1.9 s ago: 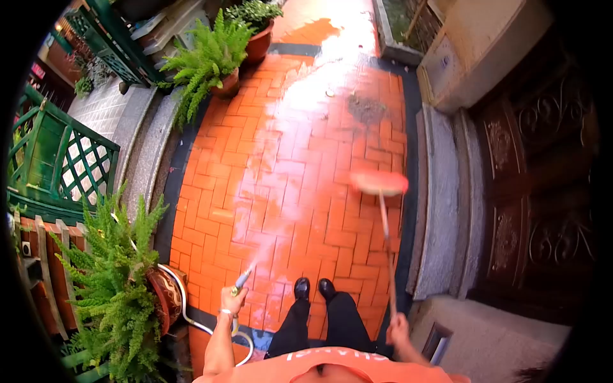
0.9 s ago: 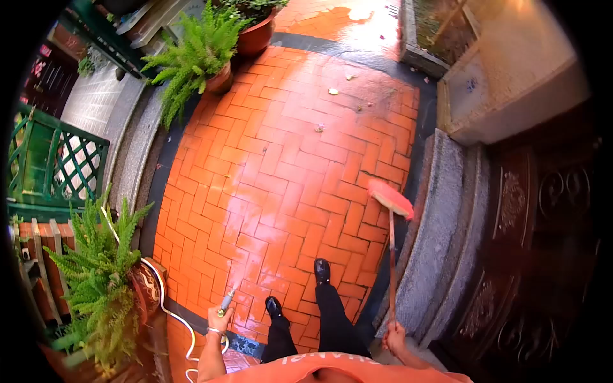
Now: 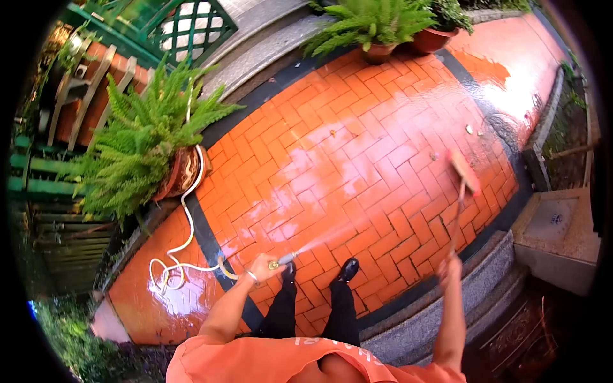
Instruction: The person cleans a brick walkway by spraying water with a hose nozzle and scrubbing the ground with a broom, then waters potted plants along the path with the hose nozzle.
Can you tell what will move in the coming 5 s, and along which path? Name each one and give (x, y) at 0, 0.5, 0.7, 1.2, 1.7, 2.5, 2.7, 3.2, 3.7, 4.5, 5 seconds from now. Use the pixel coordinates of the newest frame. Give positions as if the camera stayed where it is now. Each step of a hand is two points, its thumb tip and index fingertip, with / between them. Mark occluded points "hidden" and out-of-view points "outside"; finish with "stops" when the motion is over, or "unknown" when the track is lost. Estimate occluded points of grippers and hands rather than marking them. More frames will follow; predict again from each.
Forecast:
long-handled broom with pink bristles: (460, 206) (396, 213) (395, 191) (313, 179) (369, 214) (471, 204) (500, 171) (462, 219) (279, 150) (222, 93) (208, 73)
garden hose with spray nozzle: (282, 261) (242, 257) (217, 261) (209, 260) (205, 235) (263, 192) (262, 189) (240, 193) (181, 230) (183, 170) (186, 143)
left hand: (283, 268)/(278, 267) (245, 265)/(240, 266) (221, 268)/(217, 269) (210, 267)/(207, 271) (210, 240)/(208, 246) (267, 196)/(264, 204) (267, 193)/(264, 200) (246, 197)/(243, 205) (186, 227)/(190, 238) (190, 165)/(193, 172) (191, 139)/(194, 144)
right hand: (449, 257)/(446, 263) (389, 272)/(385, 279) (390, 255)/(386, 262) (318, 245)/(313, 253) (349, 281)/(343, 285) (448, 262)/(442, 267) (485, 217)/(479, 220) (438, 281)/(436, 285) (335, 225)/(342, 228) (258, 97)/(264, 101) (240, 79)/(243, 83)

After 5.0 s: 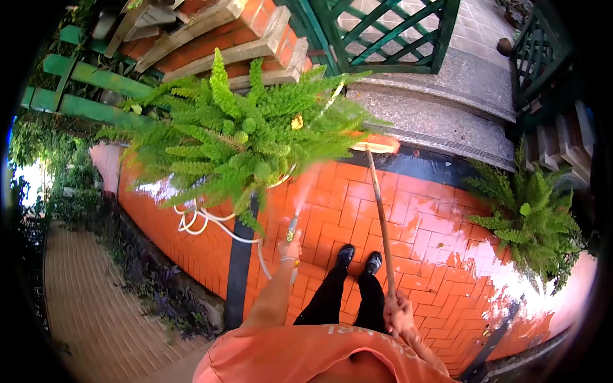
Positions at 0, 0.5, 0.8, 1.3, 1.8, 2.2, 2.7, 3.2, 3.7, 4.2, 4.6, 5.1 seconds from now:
long-handled broom with pink bristles: (377, 193) (379, 143) (361, 166) (376, 154) (384, 182) (383, 167) (390, 155) (375, 176) (371, 158) (387, 152) (367, 192) (384, 180)
garden hose with spray nozzle: (291, 230) (290, 220) (289, 214) (302, 195) (304, 181) (302, 179) (306, 172) (307, 172) (308, 169) (314, 159) (317, 151) (329, 131)
left hand: (300, 230)/(299, 243) (297, 222)/(296, 236) (297, 215)/(297, 227) (310, 197)/(307, 209) (311, 185)/(310, 190) (310, 183)/(309, 188) (313, 175)/(311, 186) (315, 174)/(311, 187) (316, 171)/(311, 185) (322, 161)/(315, 174) (324, 153)/(317, 167) (333, 135)/(324, 145)
right hand: (390, 295)/(387, 298) (373, 249)/(372, 250) (357, 254)/(359, 251) (364, 240)/(364, 238) (374, 288)/(375, 288) (363, 252)/(361, 254) (372, 225)/(367, 225) (365, 261)/(365, 260) (345, 240)/(352, 236) (362, 234)/(363, 233) (364, 280)/(366, 280) (363, 268)/(366, 270)

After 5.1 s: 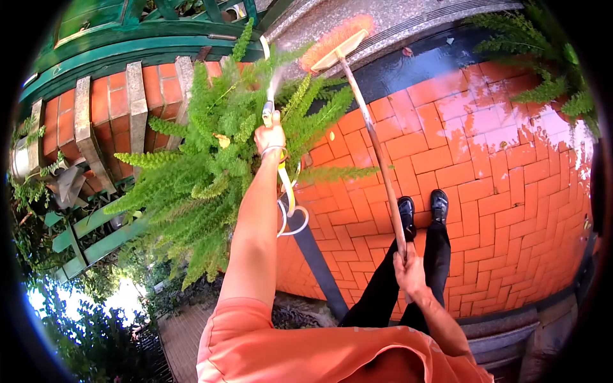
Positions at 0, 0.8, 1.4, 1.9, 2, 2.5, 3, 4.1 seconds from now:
long-handled broom with pink bristles: (369, 123) (373, 130) (368, 116) (368, 124) (375, 143) (388, 76) (368, 127) (538, 124)
garden hose with spray nozzle: (268, 115) (270, 103) (272, 98) (269, 113) (272, 117) (292, 158) (277, 170) (349, 189)
left hand: (275, 115)/(274, 133) (278, 99)/(279, 115) (278, 95)/(281, 110) (275, 109)/(278, 128) (280, 114)/(283, 132) (301, 154)/(303, 172) (287, 172)/(291, 176) (361, 197)/(362, 210)
right hand: (399, 255)/(405, 255) (400, 260)/(406, 262) (400, 265)/(407, 270) (404, 250)/(407, 252) (415, 282)/(419, 286) (430, 215)/(435, 222) (437, 290)/(441, 297) (537, 277)/(527, 294)

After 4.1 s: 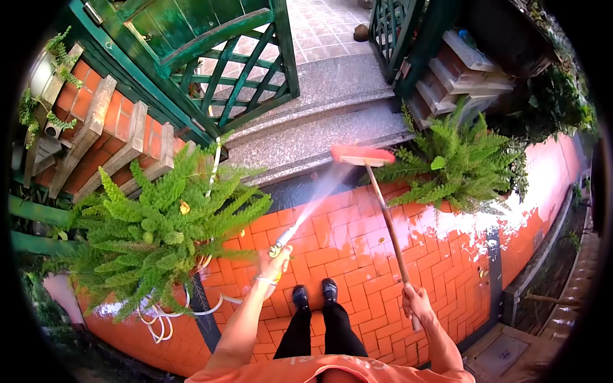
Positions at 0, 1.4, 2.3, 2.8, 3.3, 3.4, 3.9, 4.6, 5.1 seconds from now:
long-handled broom with pink bristles: (385, 209) (410, 203) (329, 228) (409, 286) (408, 322) (408, 323) (419, 341) (431, 356) (432, 357)
garden hose with spray nozzle: (282, 243) (268, 238) (247, 265) (299, 256) (343, 264) (347, 274) (401, 327) (500, 326) (528, 307)
left hand: (288, 247)/(287, 256) (273, 242)/(275, 245) (254, 267)/(256, 274) (307, 264)/(305, 269) (350, 272)/(346, 274) (354, 282)/(349, 285) (403, 335)/(394, 340) (497, 330)/(479, 341) (526, 311)/(510, 321)
right hand: (407, 283)/(405, 295) (420, 271)/(419, 284) (372, 271)/(369, 261) (413, 338)/(414, 331) (391, 364)/(393, 357) (391, 363)/(391, 357) (399, 372)/(399, 372) outside outside/(412, 382)

